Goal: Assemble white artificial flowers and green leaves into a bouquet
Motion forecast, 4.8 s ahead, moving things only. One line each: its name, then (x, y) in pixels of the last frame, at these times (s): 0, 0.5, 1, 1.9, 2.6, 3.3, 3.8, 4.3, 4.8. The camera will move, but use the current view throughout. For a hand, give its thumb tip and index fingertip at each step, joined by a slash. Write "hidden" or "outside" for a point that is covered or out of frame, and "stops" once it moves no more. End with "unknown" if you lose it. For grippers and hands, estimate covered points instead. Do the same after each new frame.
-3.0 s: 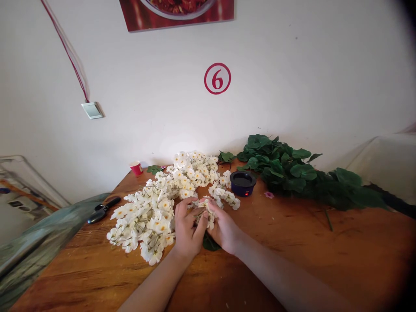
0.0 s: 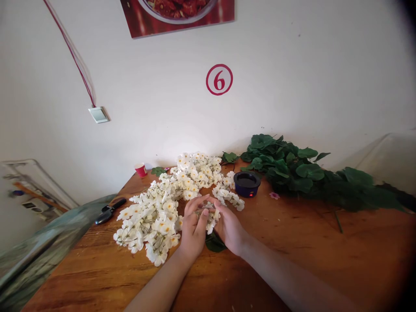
left hand: (205, 210)/(214, 207) (211, 214)/(212, 201) (211, 215)/(206, 195) (216, 218)/(212, 199) (216, 217)/(215, 215) (215, 218)/(211, 210) (217, 220)/(216, 199) stops

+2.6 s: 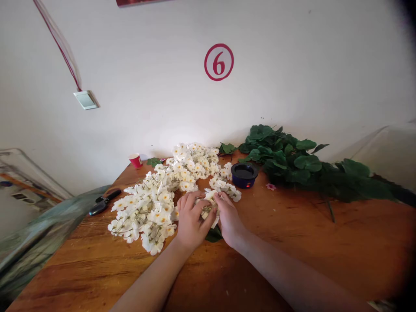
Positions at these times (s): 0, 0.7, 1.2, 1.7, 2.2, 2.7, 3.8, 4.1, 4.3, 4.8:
small bunch of white flowers: (210, 206) (208, 207) (210, 208) (209, 207) (210, 211) (206, 215) (209, 219) (205, 218) (205, 220) (202, 221)
left hand: (212, 209)/(211, 206) (211, 209)/(207, 201) (213, 211)/(212, 191) (214, 212)/(217, 191) (214, 209)/(215, 191) (205, 209)/(213, 195) (209, 216)/(213, 209) (202, 208)/(207, 198) (204, 211)/(207, 201) (205, 206)/(213, 202)
right hand: (213, 193)/(216, 199) (209, 197)/(212, 200) (210, 196)/(210, 197) (209, 198)/(210, 200) (209, 199)/(209, 199) (208, 197)/(201, 195) (215, 200)/(198, 202) (207, 209)/(196, 204) (202, 212)/(195, 211) (208, 209)/(196, 207)

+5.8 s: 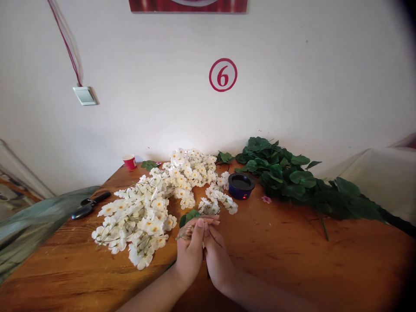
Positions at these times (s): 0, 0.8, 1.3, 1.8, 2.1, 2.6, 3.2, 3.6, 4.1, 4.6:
small bunch of white flowers: (200, 238) (201, 242) (205, 240) (231, 201) (232, 201) (232, 200) (233, 200) (234, 200) (234, 199) (235, 196)
green leafy stem: (189, 218) (189, 218) (189, 218) (189, 218) (189, 218) (210, 240) (213, 242) (217, 241) (218, 241) (216, 244)
left hand: (202, 220)/(213, 222) (203, 225)/(218, 224) (206, 227)/(213, 210) (202, 212)/(209, 213) (203, 211)/(201, 225) (208, 231)/(203, 228) (207, 225)/(205, 231) (208, 226)/(207, 229) stops

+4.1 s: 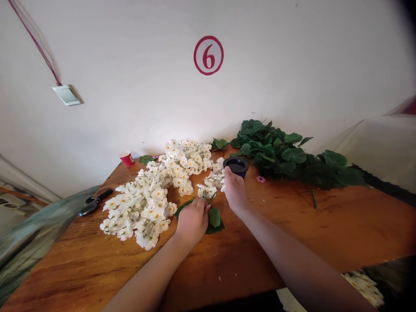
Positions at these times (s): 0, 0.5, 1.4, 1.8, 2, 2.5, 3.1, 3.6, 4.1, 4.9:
small bunch of white flowers: (226, 181) (227, 178) (235, 157) (237, 158) (237, 159) (237, 157) (211, 170) (210, 173) stops
green leafy stem: (211, 218) (210, 220) (213, 223) (215, 220) (215, 220) (212, 218) (205, 214) (200, 211) (199, 210) (196, 208)
left hand: (206, 206)/(205, 210) (206, 207)/(205, 209) (210, 209)/(209, 213) (209, 207)/(210, 211) (210, 208)/(210, 211) (207, 206)/(210, 205) (201, 202)/(203, 200) (197, 199)/(199, 196) (196, 199)/(198, 196) (192, 197)/(195, 198)
right hand: (227, 168)/(232, 183) (228, 166)/(236, 182) (236, 147)/(241, 162) (234, 152)/(241, 160) (235, 153)/(242, 161) (238, 147)/(243, 158) (208, 162)/(221, 170) (206, 167)/(219, 175) (208, 164)/(220, 174) (204, 170)/(216, 180)

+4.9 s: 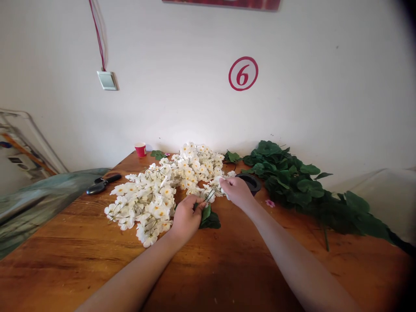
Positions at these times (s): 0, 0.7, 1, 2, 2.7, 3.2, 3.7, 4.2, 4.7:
small bunch of white flowers: (224, 183) (223, 189) (222, 191) (222, 194) (222, 195) (221, 196) (227, 198) (222, 196) (217, 195)
green leafy stem: (208, 216) (209, 220) (209, 220) (207, 222) (207, 220) (205, 220) (212, 229) (208, 230) (206, 224)
white flower sprig: (192, 189) (192, 189) (192, 189) (192, 189) (192, 189) (192, 189) (192, 189) (192, 193) (214, 170)
left hand: (202, 203)/(204, 205) (205, 204)/(205, 208) (203, 204)/(204, 209) (200, 208)/(202, 212) (199, 208)/(200, 213) (198, 208)/(199, 214) (210, 211)/(208, 218) (206, 212)/(206, 216) (203, 205)/(202, 208)
right hand: (220, 179)/(230, 192) (218, 188)/(216, 177) (215, 192)/(215, 183) (215, 196)/(217, 187) (212, 197)/(217, 189) (212, 197)/(218, 191) unknown

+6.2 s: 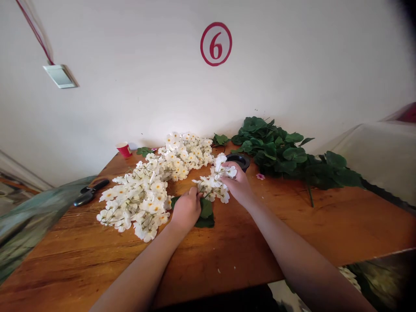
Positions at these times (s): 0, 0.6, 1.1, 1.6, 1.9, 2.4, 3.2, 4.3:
small bunch of white flowers: (220, 187) (212, 185) (215, 190) (216, 192) (217, 193) (218, 195) (215, 192) (214, 196)
green leafy stem: (205, 212) (205, 213) (204, 213) (205, 214) (205, 215) (206, 215) (205, 216) (202, 224)
white flower sprig: (224, 170) (210, 180) (211, 184) (212, 184) (212, 186) (213, 187) (213, 186) (216, 190)
left hand: (198, 195)/(198, 196) (203, 197)/(201, 202) (198, 194)/(202, 197) (201, 195)/(204, 197) (203, 197)/(205, 200) (204, 199)/(207, 200) (205, 197)/(205, 200) (200, 193)/(202, 180)
right hand: (223, 177)/(222, 167) (215, 190)/(206, 180) (219, 186)/(211, 170) (218, 183)/(209, 177) (225, 173)/(211, 178) (221, 176)/(214, 182) (212, 185)/(208, 179) (208, 188)/(205, 187)

